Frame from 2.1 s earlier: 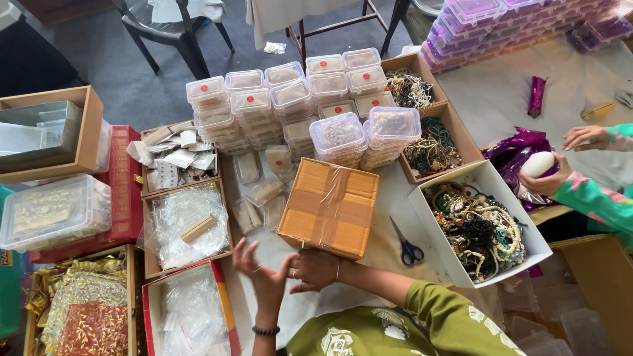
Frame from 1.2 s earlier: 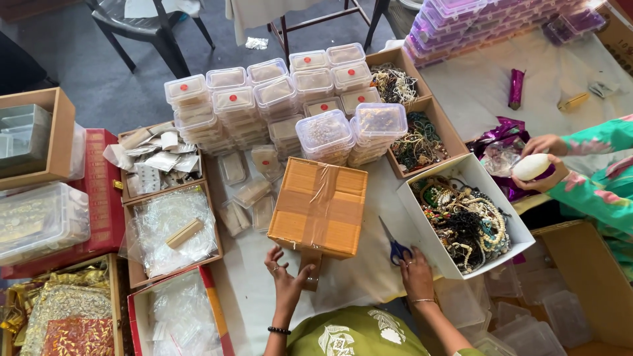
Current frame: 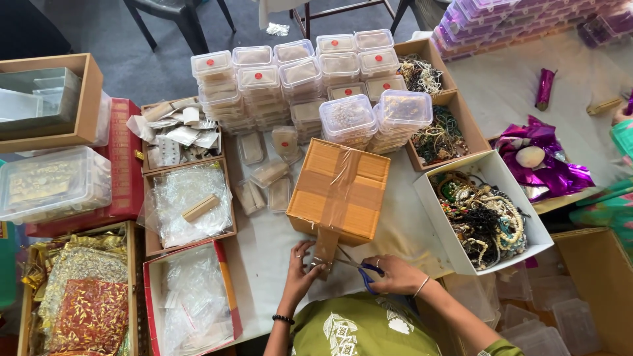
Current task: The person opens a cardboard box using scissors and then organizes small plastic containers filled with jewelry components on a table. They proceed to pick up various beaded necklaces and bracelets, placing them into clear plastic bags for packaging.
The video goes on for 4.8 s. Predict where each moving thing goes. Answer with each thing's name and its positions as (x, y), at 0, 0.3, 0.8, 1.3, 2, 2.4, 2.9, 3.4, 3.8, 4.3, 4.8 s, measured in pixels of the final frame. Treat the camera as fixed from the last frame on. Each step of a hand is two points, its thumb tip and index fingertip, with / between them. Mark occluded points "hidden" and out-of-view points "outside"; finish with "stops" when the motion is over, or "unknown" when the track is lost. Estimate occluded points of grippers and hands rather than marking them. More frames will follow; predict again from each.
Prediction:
blue-handled scissors: (362, 270) (364, 272) (351, 263) (350, 261) (351, 262) (351, 261) (380, 256) (388, 257) stops
brown packing tape roll: (321, 267) (321, 264) (320, 275) (319, 270) (311, 263) (311, 263) (311, 263) (308, 261) (305, 263) (314, 266) (307, 275)
left hand: (323, 267)/(313, 242) (325, 265)/(327, 248) (322, 264)/(320, 267) (323, 265)/(314, 233) (312, 251)/(314, 239) (316, 250)/(314, 243) (311, 255)/(310, 255) (298, 241)/(296, 238) (298, 246)/(295, 242) (301, 248)/(301, 245) (301, 251)/(301, 248)
right hand: (371, 288)/(365, 262) (377, 290)/(366, 264) (362, 281)/(354, 255) (362, 273)/(353, 255) (365, 273)/(355, 254) (364, 272)/(353, 255) (389, 268)/(381, 249) (324, 288)/(313, 260) (308, 274)/(309, 258) (319, 270)/(325, 253) (312, 261)/(317, 249)

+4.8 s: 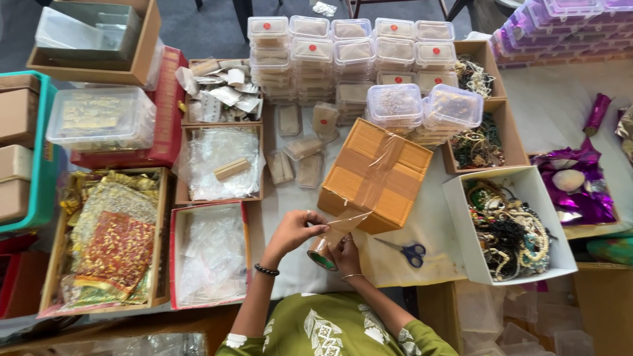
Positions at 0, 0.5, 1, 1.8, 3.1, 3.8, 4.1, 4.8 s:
blue-handled scissors: (407, 251) (407, 251) (407, 251) (407, 251) (407, 251) (409, 250) (379, 271) (133, 231)
brown packing tape roll: (323, 255) (247, 277) (244, 267) (314, 226) (232, 255) (101, 276) stops
left hand: (326, 229)/(325, 226) (338, 237)/(337, 235) (342, 241)/(341, 239) (339, 241)/(338, 239) (346, 241)/(343, 237) (344, 234)/(343, 231) (344, 230)/(342, 230) (329, 243)/(330, 240)
right hand: (329, 242)/(336, 232) (253, 265)/(256, 249) (260, 250)/(247, 243) (320, 248)/(318, 241) (230, 272)/(226, 259) (400, 263)/(405, 244) (379, 282)/(380, 266) (283, 279)/(269, 283)

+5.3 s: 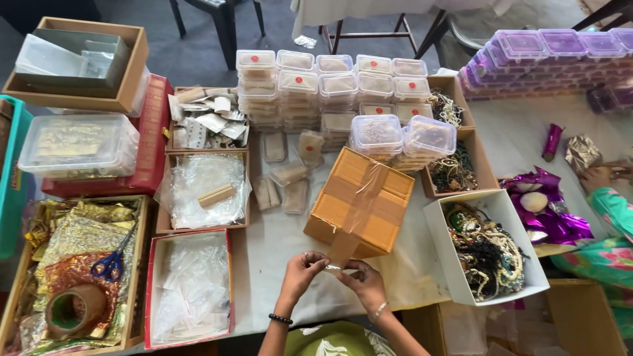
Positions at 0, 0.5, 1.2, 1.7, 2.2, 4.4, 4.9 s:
taped brown cardboard box: (360, 205) (352, 204) (341, 204) (353, 195) (348, 197) outside outside
left hand: (326, 261)/(327, 262) (327, 245)/(324, 243) (312, 216)/(297, 216) (316, 221)/(308, 219) (276, 234)/(277, 236) unknown
right hand: (340, 275)/(344, 263) (339, 254)/(340, 257) (403, 258)/(391, 257) (410, 259)/(397, 258) (410, 258)/(395, 259) outside/(269, 343) outside

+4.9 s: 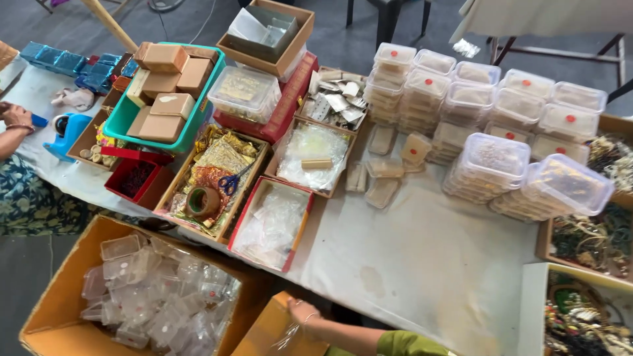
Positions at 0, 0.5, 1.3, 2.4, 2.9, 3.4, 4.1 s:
small clear container with red sticker: (415, 148) (415, 148) (415, 148) (414, 142) (413, 133) (411, 128) (426, 120)
right hand: (290, 298)/(292, 306) (281, 313)/(281, 316) (418, 262)/(417, 260) (413, 261)/(416, 255) (411, 265)/(416, 259) (414, 263)/(418, 257) (413, 259)/(416, 252)

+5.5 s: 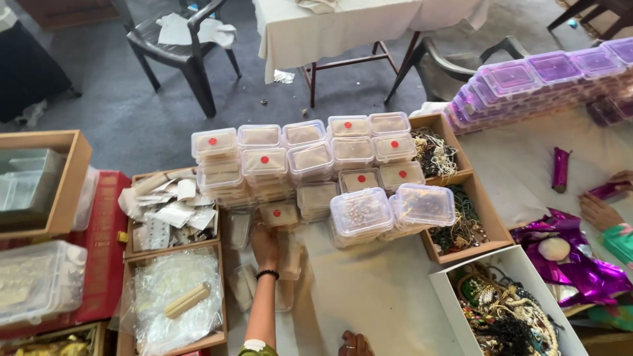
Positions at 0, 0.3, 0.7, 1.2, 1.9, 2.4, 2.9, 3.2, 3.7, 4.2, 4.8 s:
small clear container with red sticker: (278, 214) (278, 214) (278, 214) (292, 221) (368, 305) stops
small clear container with beige contents: (239, 229) (245, 216) (265, 265) (273, 280) (277, 316) hidden hidden hidden hidden hidden hidden
small clear container with beige rolls: (291, 257) (291, 257) (291, 257) (291, 257) (338, 341) (359, 346) stops
small clear container with beige contents: (284, 294) (284, 294) (284, 294) (284, 294) (306, 353) (334, 349) stops
clear container stack with silver beads: (361, 213) (361, 213) (361, 213) (361, 213) (361, 213) (361, 213) (372, 212) (340, 227) (254, 217) (247, 212) (245, 205)
clear container stack with gold beads: (356, 235) (356, 235) (356, 235) (356, 235) (356, 235) (356, 235) (372, 234) (344, 249) (263, 241) (257, 233) (253, 214)
left hand: (276, 227)/(258, 208) (254, 231)/(236, 218) (256, 283)/(261, 267) (290, 230)/(275, 217) (322, 308)/(310, 285) (327, 273)/(325, 264) (355, 256)/(349, 232) (328, 268)/(323, 247) (254, 258)/(254, 249) (240, 250)/(244, 241) (210, 235)/(210, 230)
right hand: (353, 344)/(349, 342) (353, 340)/(350, 336) (355, 340)/(351, 345) (349, 341)/(346, 340) (354, 350)/(353, 335) (400, 288)/(395, 270) (375, 260)/(385, 236) (357, 267)/(356, 244) (293, 261)/(290, 242) (284, 263)/(286, 235) (297, 233)/(294, 224)

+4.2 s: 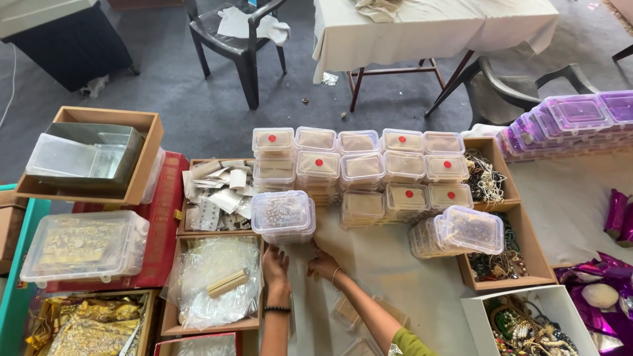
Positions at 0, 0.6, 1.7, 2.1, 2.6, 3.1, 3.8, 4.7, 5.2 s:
clear container stack with silver beads: (281, 213) (280, 205) (286, 253) stops
clear container stack with gold beads: (288, 233) (287, 214) stops
clear container stack with gold and dark beads: (472, 230) (472, 230) (472, 230) (472, 230) (466, 228) (455, 240) (342, 241) (329, 243) (335, 242)
left hand: (269, 248)/(272, 239) (246, 231)/(245, 225) (282, 267)/(283, 263) (277, 278)/(269, 276) (449, 232)/(416, 228) (439, 242)/(424, 235) (329, 251)/(329, 251) (326, 248)/(320, 243) (329, 291)/(333, 282)
right hand: (310, 265)/(313, 238) (324, 237)/(322, 228) (307, 262)/(300, 258) (337, 274)/(331, 261) (486, 223)/(475, 220) (477, 233)/(457, 230) (363, 242)/(358, 235) (367, 240)/(368, 242) (448, 239)/(455, 235)

